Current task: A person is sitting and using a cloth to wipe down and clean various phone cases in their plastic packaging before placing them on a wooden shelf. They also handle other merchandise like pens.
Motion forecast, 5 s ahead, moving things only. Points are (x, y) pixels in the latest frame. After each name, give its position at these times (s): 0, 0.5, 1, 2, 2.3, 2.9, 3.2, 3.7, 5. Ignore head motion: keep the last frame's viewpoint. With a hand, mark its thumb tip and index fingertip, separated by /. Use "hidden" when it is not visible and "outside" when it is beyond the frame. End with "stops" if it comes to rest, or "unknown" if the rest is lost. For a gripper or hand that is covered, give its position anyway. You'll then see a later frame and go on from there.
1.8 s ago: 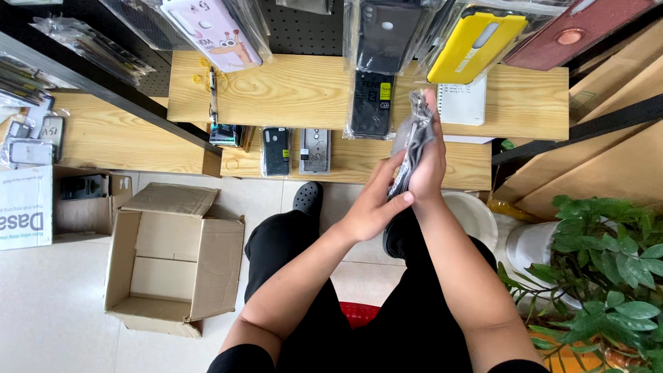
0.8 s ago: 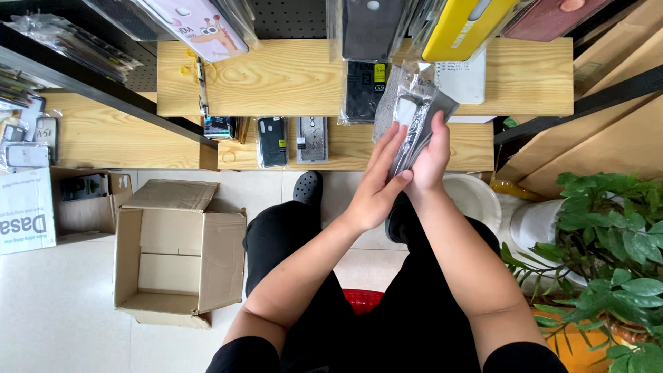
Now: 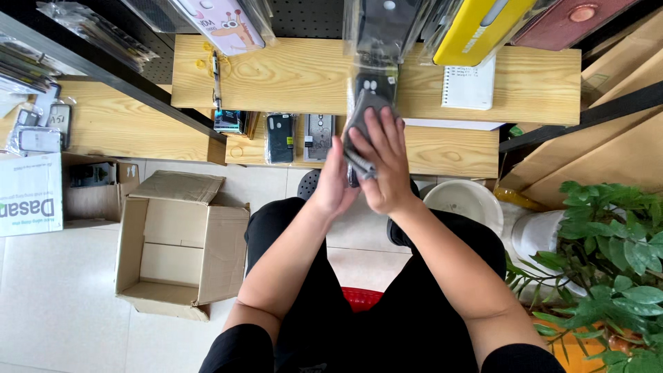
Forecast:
black phone case in clear plastic bag: (367, 116) (395, 151) (351, 109) (366, 112) (387, 153) (369, 134) (355, 121) (351, 133) (348, 132)
gray cleaning cloth: (365, 130) (437, 108) (389, 158) (357, 154) (405, 122) (374, 146) (351, 160) (381, 175) (357, 160)
left hand: (333, 131)/(365, 108) (389, 176)/(387, 124) (344, 145)/(325, 91) (321, 126)/(347, 101) (378, 158)/(391, 120) (366, 129)/(382, 116) (365, 134)/(376, 126) (349, 122)/(355, 99) (349, 123)/(357, 101)
right hand: (360, 170)/(346, 132) (422, 123)/(419, 89) (382, 170)/(380, 145) (349, 189)/(339, 150) (396, 144)/(400, 97) (366, 175)/(360, 135) (358, 198)/(332, 168) (386, 181)/(369, 144) (369, 189)/(353, 152)

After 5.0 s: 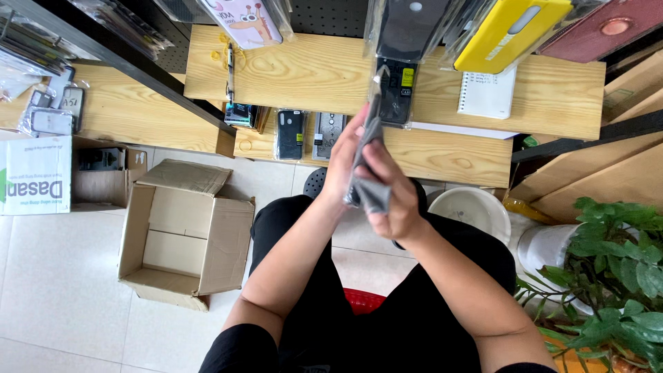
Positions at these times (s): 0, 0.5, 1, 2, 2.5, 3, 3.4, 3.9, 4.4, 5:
black phone case in clear plastic bag: (363, 140) (383, 193) (380, 192) (379, 184) (373, 203) (378, 187) (371, 200) (371, 211) (372, 183) (363, 174)
gray cleaning cloth: (371, 171) (417, 145) (408, 149) (427, 139) (384, 148) (439, 140) (385, 161) (404, 159) (433, 139) (433, 132)
left hand: (364, 132)/(374, 109) (401, 174)/(415, 149) (386, 177)/(397, 134) (384, 163)/(399, 131) (384, 174)/(395, 143) (384, 170)/(389, 118) (379, 173)/(386, 129) (387, 191)/(406, 156) (376, 163)/(377, 114) (357, 149)/(361, 109)
right hand: (381, 201)/(368, 162) (410, 171)/(408, 129) (403, 162)/(399, 124) (444, 121)/(441, 120) (380, 181)/(370, 141) (456, 146)/(448, 128) (379, 200)/(360, 157) (400, 178)/(387, 137) (466, 129)/(449, 119) (457, 144)/(448, 120)

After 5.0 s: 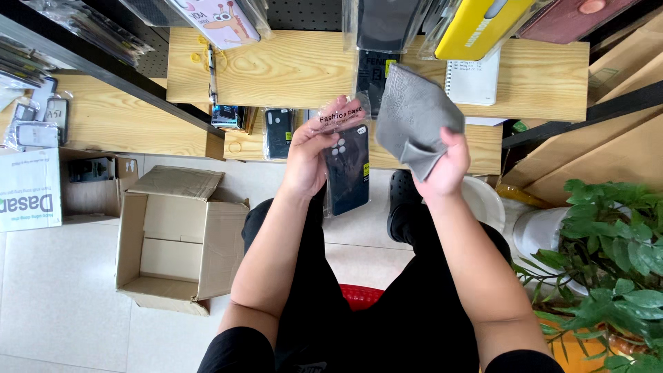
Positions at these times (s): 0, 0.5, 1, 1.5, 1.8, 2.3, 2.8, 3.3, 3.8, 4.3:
black phone case in clear plastic bag: (348, 166) (371, 188) (357, 189) (364, 211) (385, 202) (369, 191) (346, 147) (356, 143) (318, 115) (347, 119)
gray cleaning cloth: (416, 119) (386, 130) (376, 146) (379, 154) (414, 125) (382, 134) (410, 124) (390, 133) (382, 137) (412, 125)
left hand: (340, 141)/(342, 100) (362, 177)/(379, 124) (338, 125)/(369, 113) (360, 146)/(398, 148) (389, 186)/(405, 140) (366, 170)/(377, 127) (329, 123)/(320, 81) (345, 113)/(349, 117) (315, 108)/(308, 105) (369, 134)/(360, 112)
right hand: (441, 130)/(431, 107) (381, 150)/(378, 110) (367, 175)/(366, 139) (368, 170)/(350, 142) (426, 127)/(427, 128) (379, 154)/(368, 118) (418, 138)/(421, 140) (376, 139)/(371, 133) (371, 144)/(364, 147) (412, 131)/(399, 123)

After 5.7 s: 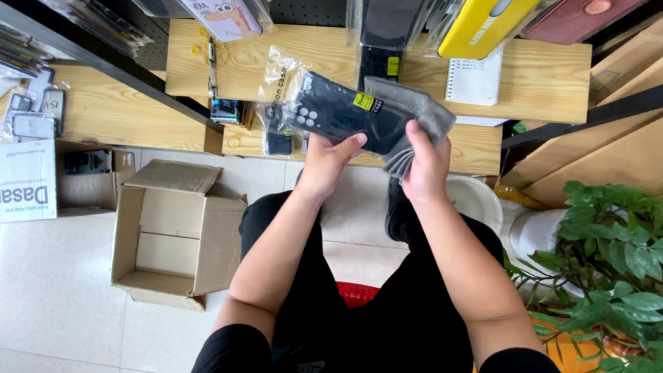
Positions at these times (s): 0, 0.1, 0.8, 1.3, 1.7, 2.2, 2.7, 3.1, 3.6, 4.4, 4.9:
black phone case in clear plastic bag: (345, 114) (349, 106) (375, 108) (401, 146) (340, 105) (378, 144) (353, 111) (382, 120) (402, 156) (374, 127) (371, 162)
gray cleaning cloth: (420, 119) (422, 126) (369, 148) (446, 99) (370, 159) (411, 115) (384, 150) (376, 142) (438, 96) (402, 139) (408, 127)
left hand: (367, 134)/(360, 112) (363, 128)/(350, 107) (340, 128)/(360, 100) (383, 179)/(390, 119) (319, 143)/(325, 90) (359, 165)/(373, 112) (324, 139)/(336, 94) (330, 138)/(383, 128) (387, 189)/(398, 128) (358, 166)/(352, 100) (371, 156)/(373, 156)
right hand: (415, 115)/(409, 112) (393, 129)/(402, 124) (348, 192)/(338, 146) (450, 118)/(452, 89) (378, 190)/(375, 135) (397, 144)/(398, 97) (387, 182)/(381, 134) (361, 169)/(352, 124) (436, 112)/(437, 74) (392, 149)/(401, 105) (404, 137)/(406, 97)

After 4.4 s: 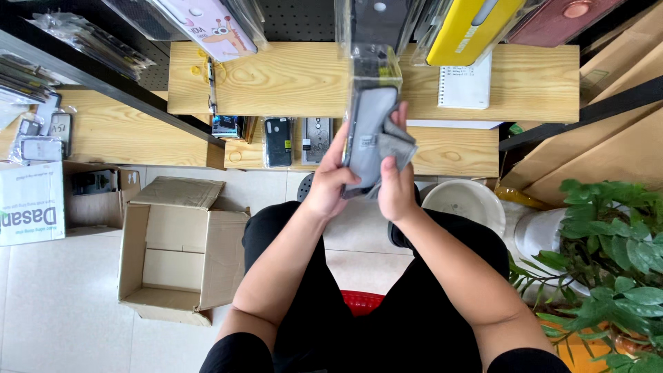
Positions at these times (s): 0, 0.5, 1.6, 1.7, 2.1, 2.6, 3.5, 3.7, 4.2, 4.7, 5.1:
black phone case in clear plastic bag: (368, 137) (366, 170) hidden hidden (375, 167) (365, 188) (364, 178) (363, 185) (373, 196) (371, 188) (363, 205)
gray cleaning cloth: (395, 147) (400, 136) (361, 161) (361, 161) (397, 134) (387, 144) (394, 141) (381, 148) (384, 134) (399, 128) (368, 151)
left hand: (354, 175)/(345, 112) (366, 165)/(369, 165) (365, 172)/(383, 158) (367, 175)/(386, 160) (372, 185)/(388, 134) (360, 179)/(372, 119) (352, 177)/(358, 115) (353, 177)/(358, 111) (371, 182)/(380, 123) (363, 185)/(375, 122) (372, 182)/(381, 124)
right hand: (385, 157)/(392, 115) (396, 145)/(396, 107) (344, 213)/(326, 171) (345, 213)/(325, 174) (397, 141)/(385, 118) (387, 166)/(386, 123) (394, 156)/(387, 121) (377, 165)/(373, 126) (381, 151)/(377, 115) (401, 132)/(382, 114) (366, 181)/(362, 134)

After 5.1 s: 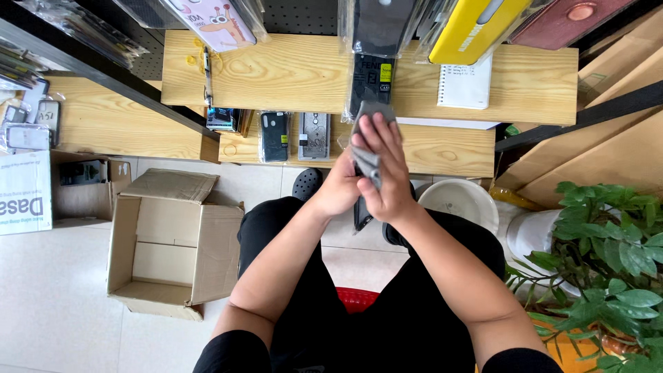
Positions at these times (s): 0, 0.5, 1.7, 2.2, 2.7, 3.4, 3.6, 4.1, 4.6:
black phone case in clear plastic bag: (362, 202) (339, 210) (362, 193) (368, 189) (349, 212) (357, 178) (346, 184) (365, 184) (338, 155)
gray cleaning cloth: (369, 147) (370, 154) (384, 138) (403, 131) (371, 159) (406, 131) (354, 153) (397, 122) (377, 150)
left hand: (371, 178)/(382, 119) (358, 184)/(378, 163) (358, 176)/(372, 116) (360, 179)/(379, 117) (359, 178)/(378, 132) (340, 126)/(357, 105) (329, 120)/(357, 110) (339, 125)/(363, 110) (295, 105)/(314, 93)
right hand: (367, 177)/(363, 130) (356, 196)/(340, 150) (383, 162)/(379, 122) (417, 125)/(401, 120) (353, 187)/(340, 150) (403, 136)/(392, 146) (331, 192)/(327, 153) (399, 123)/(386, 120) (355, 149)/(354, 151)

